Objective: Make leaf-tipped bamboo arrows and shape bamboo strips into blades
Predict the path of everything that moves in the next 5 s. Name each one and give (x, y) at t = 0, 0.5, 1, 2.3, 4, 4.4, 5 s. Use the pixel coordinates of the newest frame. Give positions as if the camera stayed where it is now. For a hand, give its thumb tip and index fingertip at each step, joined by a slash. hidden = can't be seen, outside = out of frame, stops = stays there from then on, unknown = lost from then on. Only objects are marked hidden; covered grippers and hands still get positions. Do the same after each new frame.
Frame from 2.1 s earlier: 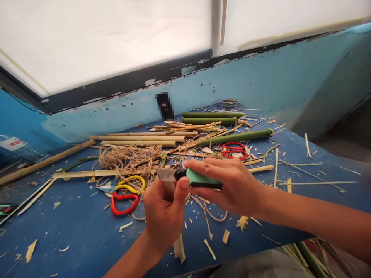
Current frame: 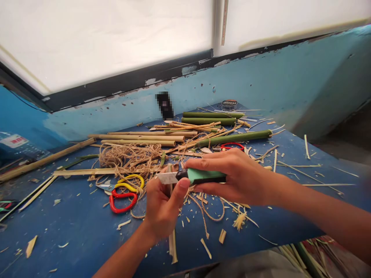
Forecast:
green and black utility knife: (194, 177) (187, 178) (188, 170) (189, 173) (186, 173) (200, 166) (201, 189)
short green bamboo strip: (171, 215) (170, 214) (171, 213) (167, 201) (166, 200) (175, 200) (174, 206)
left hand: (183, 180)/(177, 198) (179, 175)/(175, 190) (180, 169)/(174, 189) (176, 179)/(181, 184) (176, 169)/(178, 188) (173, 185)/(182, 179) (190, 192)/(191, 196)
right hand: (197, 191)/(183, 166) (189, 191)/(179, 166) (189, 181)/(182, 158) (193, 183)/(183, 163) (186, 181)/(183, 156) (195, 176)/(191, 151) (206, 202)/(194, 173)

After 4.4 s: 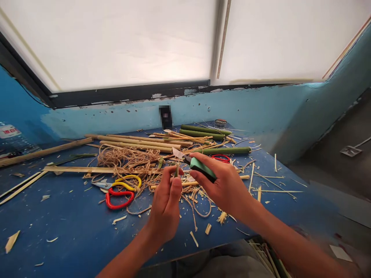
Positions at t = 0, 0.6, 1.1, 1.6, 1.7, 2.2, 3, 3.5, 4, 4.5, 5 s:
green and black utility knife: (197, 164) (196, 181) (194, 184) (193, 180) (198, 176) (194, 187) (213, 146) (207, 162) stops
short green bamboo strip: (176, 189) (175, 193) (173, 195) (161, 196) (163, 189) (178, 198) (169, 204) (158, 243) (147, 267) (145, 272) (173, 227)
scissors with red and yellow handles: (118, 191) (118, 191) (118, 191) (118, 191) (118, 191) (118, 191) (118, 191) (118, 191) (111, 193) (127, 155) (195, 169)
left hand: (176, 176)/(181, 176) (188, 183)/(188, 189) (189, 181)/(185, 195) (180, 200)/(171, 193) (173, 199)/(174, 185) (188, 186)/(188, 196) (175, 174)/(172, 192) (153, 204)/(162, 201) (144, 222)/(161, 218) (156, 211)/(157, 213) (168, 182)/(169, 189)
right hand: (192, 172)/(190, 155) (199, 192)/(192, 170) (194, 196)/(191, 169) (191, 189)/(189, 162) (194, 190)/(191, 162) (195, 200)/(190, 177) (208, 154)/(211, 145) (141, 192)/(142, 189) (112, 200)/(120, 191) (112, 161)/(112, 166) (189, 179)/(191, 184)

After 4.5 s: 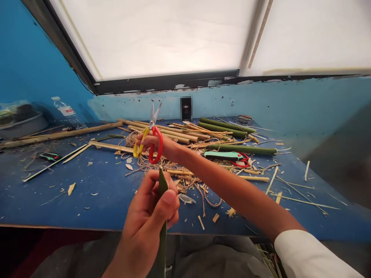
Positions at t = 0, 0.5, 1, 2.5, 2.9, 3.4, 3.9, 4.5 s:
short green bamboo strip: (162, 225) (186, 200) (198, 178) (197, 173) (196, 177) (197, 180) (194, 178) (194, 179)
scissors with red and yellow handles: (150, 137) (213, 157) (218, 164) (215, 161) (213, 164) stops
left hand: (173, 184)/(173, 187) (186, 163)/(185, 170) (203, 151)/(200, 152) (197, 146)/(197, 153) (200, 148)/(199, 155) (199, 150)/(200, 156) (201, 150)/(199, 155) (199, 149)/(196, 156)
right hand: (138, 140)/(138, 145) (205, 164)/(204, 171) (209, 178)/(208, 179) (202, 175)/(206, 178) (205, 176)/(204, 179) (206, 178)/(203, 181) (201, 175)/(206, 179) (206, 176)/(205, 182)

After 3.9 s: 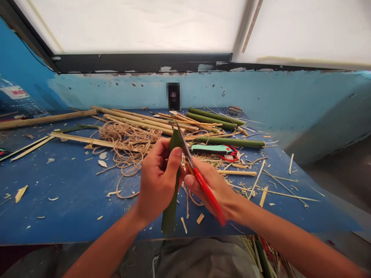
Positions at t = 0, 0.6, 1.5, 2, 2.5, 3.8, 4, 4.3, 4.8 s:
short green bamboo strip: (172, 183) (171, 184) (170, 185) (169, 188) (167, 185) (160, 189) (160, 187) (153, 181) (158, 182)
scissors with red and yellow handles: (194, 170) (193, 169) (191, 168) (192, 170) (191, 169) (188, 166) (187, 165) (187, 159) (188, 172)
left hand: (182, 147)/(181, 153) (179, 146)/(176, 154) (183, 148)/(180, 154) (186, 149)/(182, 158) (184, 151)/(182, 161) (178, 152)/(178, 159) (177, 152)/(176, 158) (167, 142)/(165, 154) (156, 142)/(164, 160)
right hand: (181, 178)/(189, 180) (187, 181)/(187, 185) (181, 174)/(187, 184) (180, 177)/(183, 181) (178, 175)/(183, 179) (176, 173)/(184, 179) (173, 171)/(184, 178) (175, 163)/(187, 175) (177, 185)/(178, 183)

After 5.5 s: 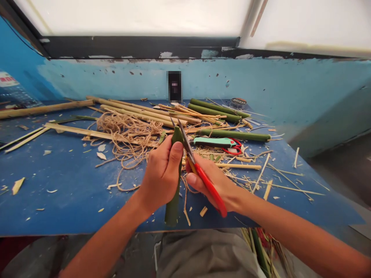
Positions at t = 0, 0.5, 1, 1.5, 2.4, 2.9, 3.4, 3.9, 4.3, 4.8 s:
short green bamboo strip: (174, 178) (174, 176) (168, 172) (164, 155) (177, 158) (174, 163) (174, 164) (173, 166) (176, 166) (169, 165)
scissors with red and yellow handles: (196, 165) (195, 166) (187, 158) (195, 159) (200, 163) (194, 161) (201, 157) (200, 163) (199, 163) (196, 161)
left hand: (183, 143)/(182, 159) (184, 143)/(183, 157) (178, 139)/(176, 152) (163, 138)/(182, 145) (185, 145)/(177, 162) (181, 141)/(176, 160) (175, 143)/(181, 156) (183, 144)/(184, 151) (185, 144)/(185, 152) (172, 139)/(173, 149)
right hand: (184, 176)/(190, 175) (183, 179)/(187, 176) (173, 167)/(190, 171) (186, 168)/(181, 168) (187, 174)/(198, 174) (178, 169)/(197, 177) (192, 163)/(193, 169) (193, 175)/(190, 174) (191, 173)/(193, 174) (186, 169)/(190, 175)

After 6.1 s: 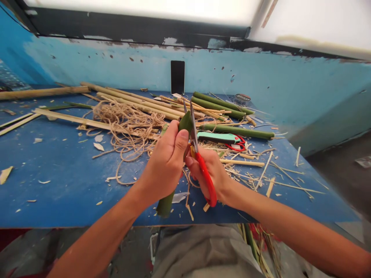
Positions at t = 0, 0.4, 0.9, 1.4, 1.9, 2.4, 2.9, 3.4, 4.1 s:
short green bamboo strip: (176, 164) (170, 165) (174, 171) (174, 163) (175, 158) (177, 153) (182, 152) (185, 149) (179, 156)
scissors with red and yellow handles: (198, 154) (197, 153) (196, 149) (206, 145) (203, 154) (207, 152) (209, 154) (200, 148) (204, 158)
left hand: (190, 131)/(187, 144) (183, 127)/(180, 141) (187, 132)/(188, 143) (184, 129)/(182, 145) (177, 124)/(187, 148) (192, 132)/(190, 146) (195, 135)/(195, 153) (192, 134)/(192, 151) (190, 134)/(188, 147)
right hand: (182, 163)/(191, 168) (182, 160)/(196, 169) (184, 150)/(194, 169) (198, 148)/(198, 167) (196, 163)/(192, 169) (199, 160)/(197, 166) (198, 162)/(198, 166) (185, 157)/(192, 168) (193, 170)/(195, 170)

